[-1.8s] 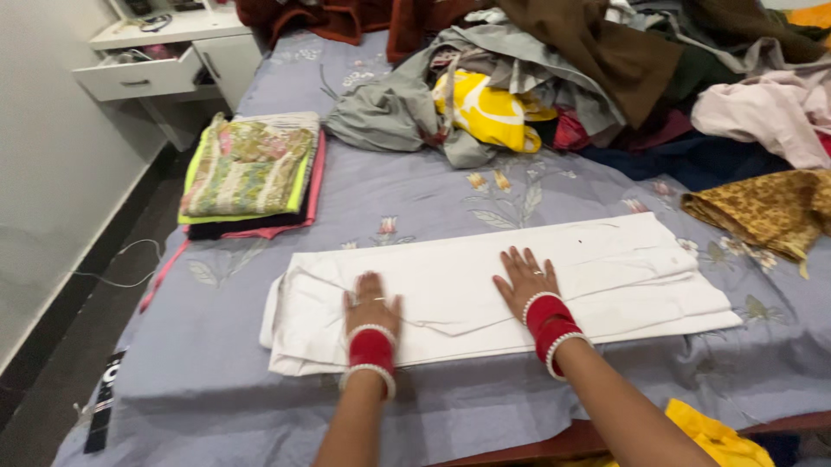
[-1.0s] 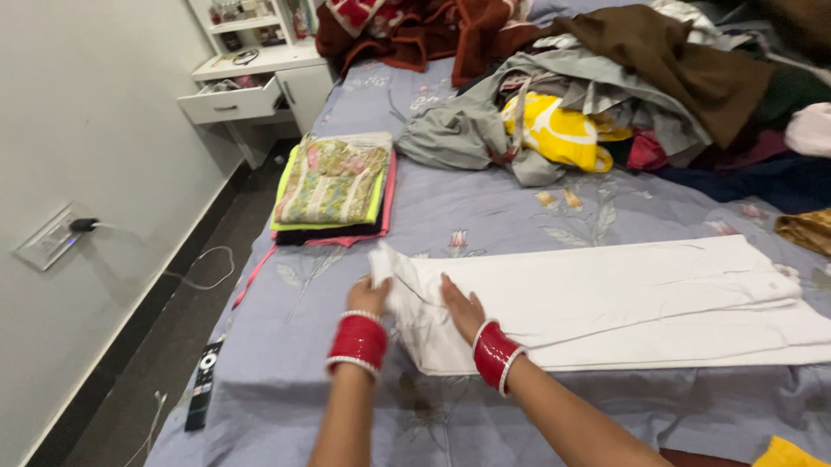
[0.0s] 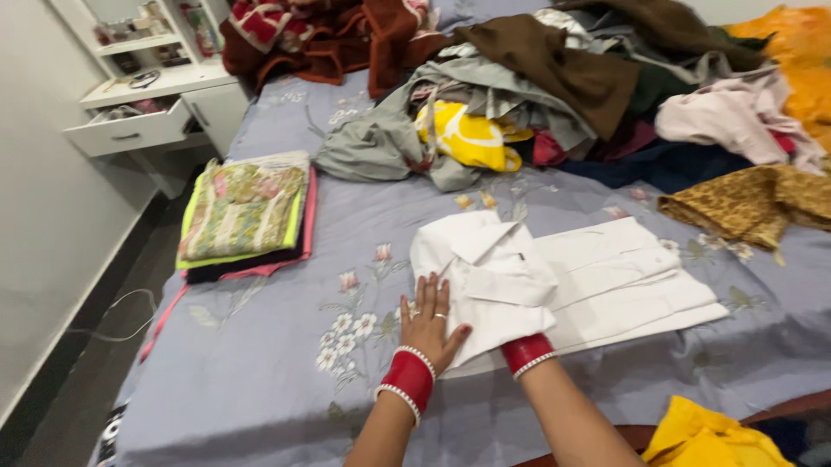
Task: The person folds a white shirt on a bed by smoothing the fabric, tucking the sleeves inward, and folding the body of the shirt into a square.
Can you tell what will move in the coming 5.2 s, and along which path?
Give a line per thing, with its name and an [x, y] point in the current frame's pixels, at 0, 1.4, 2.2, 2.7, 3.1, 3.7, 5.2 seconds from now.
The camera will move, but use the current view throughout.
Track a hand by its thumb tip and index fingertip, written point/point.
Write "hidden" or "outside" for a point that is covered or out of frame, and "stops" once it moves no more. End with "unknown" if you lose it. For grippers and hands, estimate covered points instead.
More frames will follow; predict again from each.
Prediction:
white collared shirt: [545, 288] [550, 295] [562, 290] [578, 287] [570, 285] [405, 288] [442, 316]
left hand: [468, 325]/[441, 281] [600, 314]/[584, 271] [483, 292]/[471, 267] [459, 299]/[465, 295] [450, 298]/[485, 302] [390, 270]/[418, 250] [407, 319]/[373, 287]
right hand: [510, 266]/[490, 258] [671, 273]/[657, 267] [525, 287]/[535, 263] [471, 295]/[493, 295] [476, 296]/[487, 295] [451, 309]/[429, 294] [438, 331]/[431, 323]

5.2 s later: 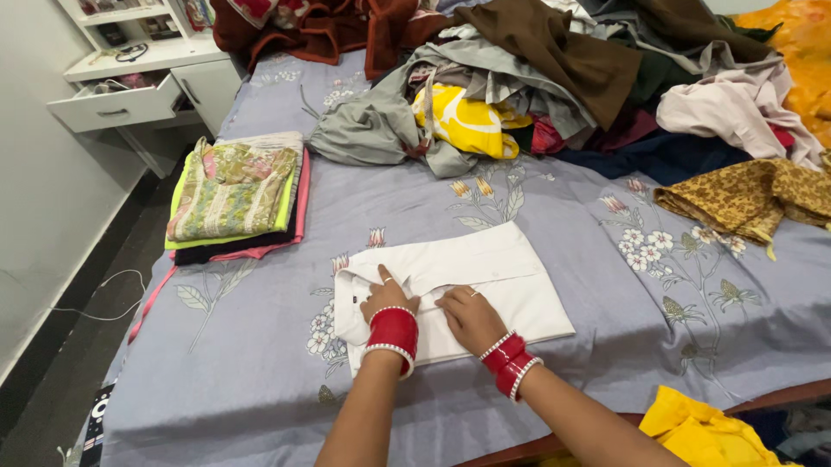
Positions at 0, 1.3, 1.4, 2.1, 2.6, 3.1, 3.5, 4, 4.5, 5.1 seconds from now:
left hand: [415, 297]/[380, 264] [435, 286]/[435, 267] [436, 292]/[437, 271] [428, 278]/[406, 256] [433, 282]/[401, 257] [436, 281]/[405, 257] [438, 279]/[406, 256] [438, 280]/[407, 257] [390, 284]/[364, 268] [393, 288]/[358, 269]
right hand: [446, 311]/[440, 303] [448, 320]/[443, 299] [448, 317]/[448, 292] [435, 286]/[436, 266] [512, 233]/[521, 219] [511, 231]/[521, 230] [518, 227]/[521, 229] [514, 226]/[520, 219] [421, 288]/[408, 269] [378, 285]/[355, 266]

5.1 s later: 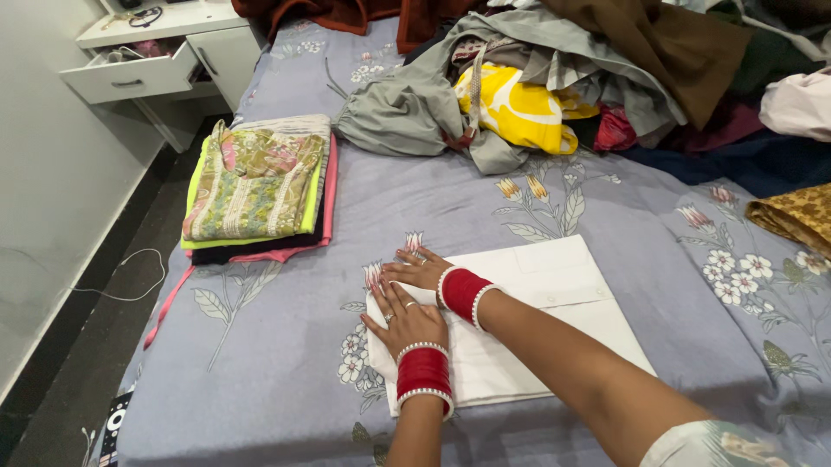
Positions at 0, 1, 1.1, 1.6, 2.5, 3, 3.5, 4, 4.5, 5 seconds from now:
white collared shirt: [506, 322] [491, 318] [494, 318] [501, 323] [497, 320] [486, 318] [500, 318] [485, 311] [502, 303] [465, 261]
left hand: [426, 306]/[387, 282] [453, 324]/[416, 280] [449, 322]/[420, 283] [522, 369]/[518, 334] [441, 377]/[425, 372] [473, 330]/[460, 298] [480, 334]/[464, 313] [488, 334]/[461, 304] [599, 397]/[584, 372] [551, 356]/[545, 327]
right hand: [408, 296]/[383, 273] [462, 363]/[460, 318] [484, 365]/[482, 322] [530, 351]/[527, 325] [459, 377]/[445, 347] [582, 337]/[584, 303] [483, 310]/[488, 275] [575, 284]/[592, 272] [569, 226]/[562, 233] [533, 206]/[522, 197]

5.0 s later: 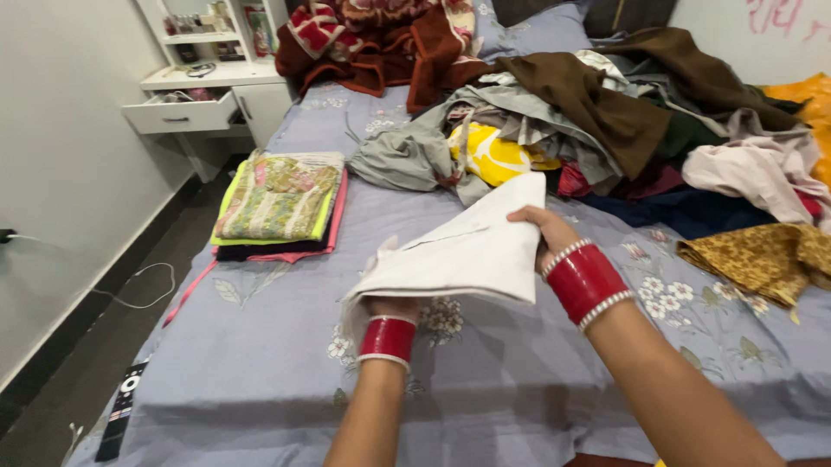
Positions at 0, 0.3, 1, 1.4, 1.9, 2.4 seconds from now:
white collared shirt: [454, 257] [388, 295] [341, 286] [324, 230] [290, 213] [284, 161]
left hand: [519, 337]/[516, 315] [372, 272]/[383, 258] [296, 263]/[328, 246] [226, 243]/[262, 229] [225, 179]/[224, 164] [224, 106]/[217, 100]
right hand: [509, 215]/[503, 213] [468, 303]/[459, 295] [358, 211]/[370, 217] [354, 181]/[364, 179] [350, 167]/[350, 163] [333, 137]/[339, 138]

